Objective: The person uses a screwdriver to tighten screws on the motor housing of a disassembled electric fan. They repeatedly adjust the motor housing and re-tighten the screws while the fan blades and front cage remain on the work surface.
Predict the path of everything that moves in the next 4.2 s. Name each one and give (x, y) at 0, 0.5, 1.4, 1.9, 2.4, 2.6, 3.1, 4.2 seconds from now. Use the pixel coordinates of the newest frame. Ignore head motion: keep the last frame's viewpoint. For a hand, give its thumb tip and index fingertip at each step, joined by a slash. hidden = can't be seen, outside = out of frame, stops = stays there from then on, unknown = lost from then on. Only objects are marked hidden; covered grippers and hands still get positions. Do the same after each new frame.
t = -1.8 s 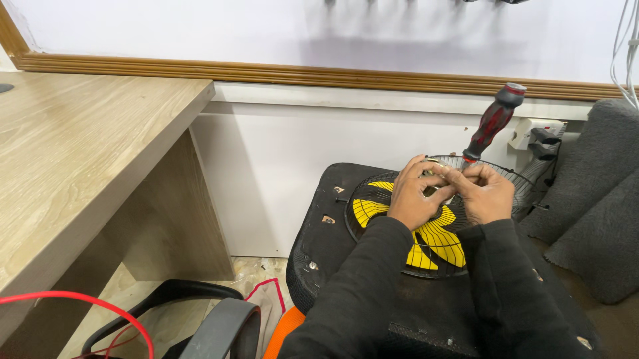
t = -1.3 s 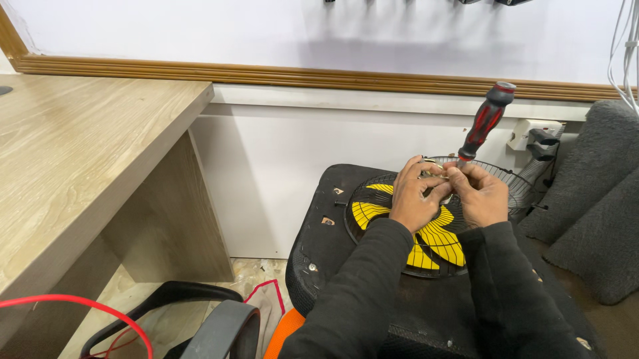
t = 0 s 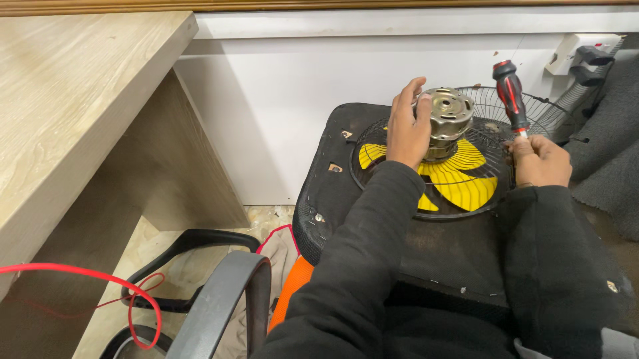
red and black screwdriver: (517, 120) (519, 120) (561, 119) (569, 83) (555, 68) (548, 62) (550, 50) (539, 55)
left hand: (425, 98)/(423, 79) (470, 129)/(437, 77) (462, 125)/(440, 83) (461, 128)/(450, 92) (462, 120)/(459, 108) (462, 114)/(464, 108) stops
right hand: (519, 138)/(512, 147) (522, 140)/(518, 146) (558, 133)/(549, 145) (527, 99)/(522, 106) (507, 84)/(505, 88) (504, 83)/(500, 84) (507, 76)/(503, 77) (499, 81)/(497, 81)

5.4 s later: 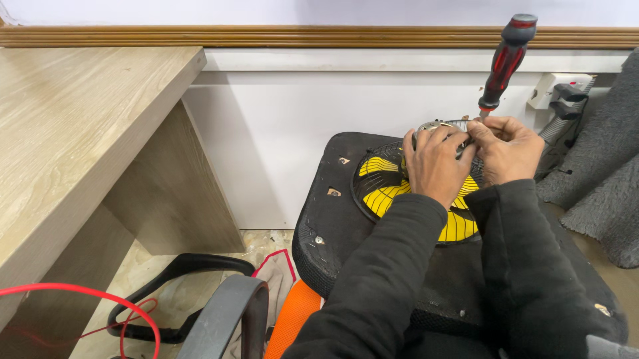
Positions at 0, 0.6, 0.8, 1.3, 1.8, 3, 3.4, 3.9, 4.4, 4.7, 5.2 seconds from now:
red and black screwdriver: (491, 98) (497, 102) (494, 100) (496, 103) (498, 105) (508, 143) (501, 145) (500, 154) (543, 120) (546, 121) (538, 115)
left hand: (474, 145)/(466, 137) (476, 152)/(469, 144) (476, 149)/(468, 140) (471, 148)/(469, 143) (477, 152)/(468, 143) (443, 165)/(421, 107) (440, 156)/(423, 107) (449, 131)/(449, 127) (458, 141)/(463, 132) (455, 140)/(463, 136) (453, 140)/(462, 137)
right hand: (473, 124)/(481, 121) (480, 127)/(477, 122) (477, 126)/(481, 121) (472, 127)/(468, 122) (476, 128)/(484, 128) (508, 160)/(501, 161) (505, 166)/(499, 168) (507, 172)/(501, 178) (520, 135)/(516, 135) (508, 129)/(506, 130) (503, 131)/(500, 131)

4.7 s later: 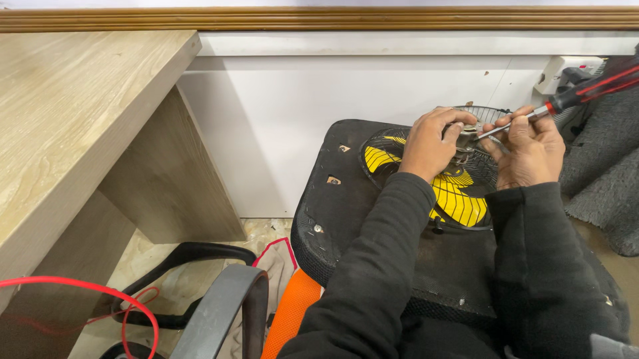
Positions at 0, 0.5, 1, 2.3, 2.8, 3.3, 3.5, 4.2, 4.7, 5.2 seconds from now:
red and black screwdriver: (559, 103) (551, 97) (560, 99) (550, 98) (522, 89) (525, 90) (520, 87) (516, 86) (519, 86) (524, 89)
left hand: (461, 124)/(470, 120) (459, 125)/(468, 121) (459, 126)/(468, 122) (460, 125)/(468, 122) (486, 142)/(479, 131) stops
right hand: (517, 112)/(516, 113) (512, 114)/(509, 114) (518, 113)/(516, 113) (509, 116)/(508, 113) (491, 114)/(499, 117) (493, 111)/(501, 114) (493, 119)/(492, 115) (490, 116)/(491, 110) (492, 115)/(493, 112) (492, 113)/(502, 113)

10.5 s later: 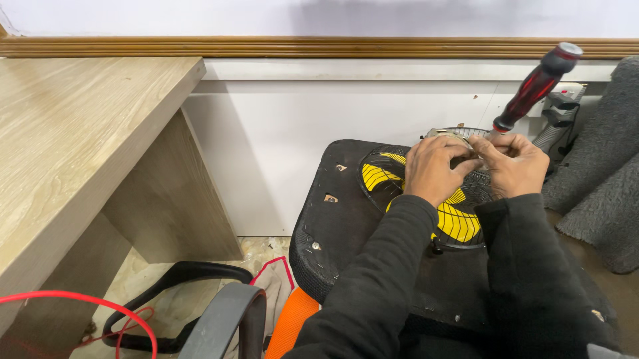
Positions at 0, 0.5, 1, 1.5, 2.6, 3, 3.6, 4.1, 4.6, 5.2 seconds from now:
red and black screwdriver: (509, 117) (562, 126) (510, 160) (505, 163) (516, 217) (496, 229) (499, 238) (551, 250) (551, 250) hidden
fan motor assembly with yellow blades and wire cage: (434, 184) (434, 185) (425, 187) (426, 188) (426, 184) (425, 181) (424, 176) (421, 179) (417, 179) (423, 185)
left hand: (474, 162)/(469, 157) (464, 160)/(468, 146) (420, 138)/(415, 128) (420, 136)/(411, 128) (412, 139)/(397, 128) (407, 138)/(393, 128) (427, 136)/(403, 129) (439, 160)/(443, 151) (428, 159)/(435, 134) (444, 165)/(396, 130)
right hand: (481, 140)/(487, 140) (534, 131)/(527, 134) (511, 176)/(503, 182) (506, 180)/(499, 184) (514, 231)/(525, 231) (503, 249)/(511, 246) (506, 231)/(519, 234) (459, 186)/(461, 180) (438, 179)/(443, 163) (448, 185)/(458, 163)

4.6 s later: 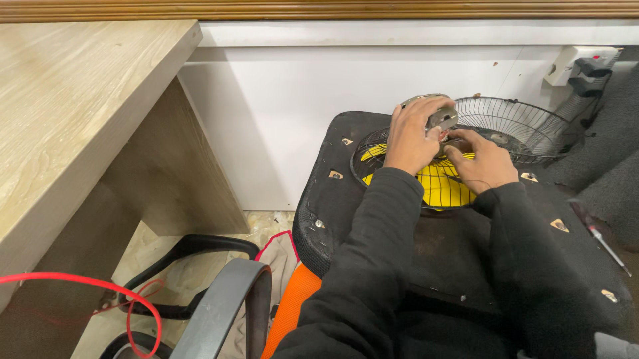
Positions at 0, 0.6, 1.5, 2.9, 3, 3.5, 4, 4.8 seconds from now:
fan motor assembly with yellow blades and wire cage: (427, 153) (433, 158) (438, 159) (431, 159) (431, 158) (431, 157) (440, 158) (442, 158)
left hand: (441, 131)/(449, 103) (458, 137)/(406, 100) (465, 147)/(424, 101) (432, 165)/(408, 126) (438, 168)/(411, 135) (448, 163)/(410, 134) (451, 165)/(415, 134) (457, 166)/(419, 134)
right hand: (450, 152)/(456, 135) (460, 158)/(473, 135) (428, 162)/(465, 147) (431, 157)/(463, 123) (427, 152)/(464, 120) (427, 145)/(464, 128) (437, 144)/(473, 136) (444, 150)/(477, 139)

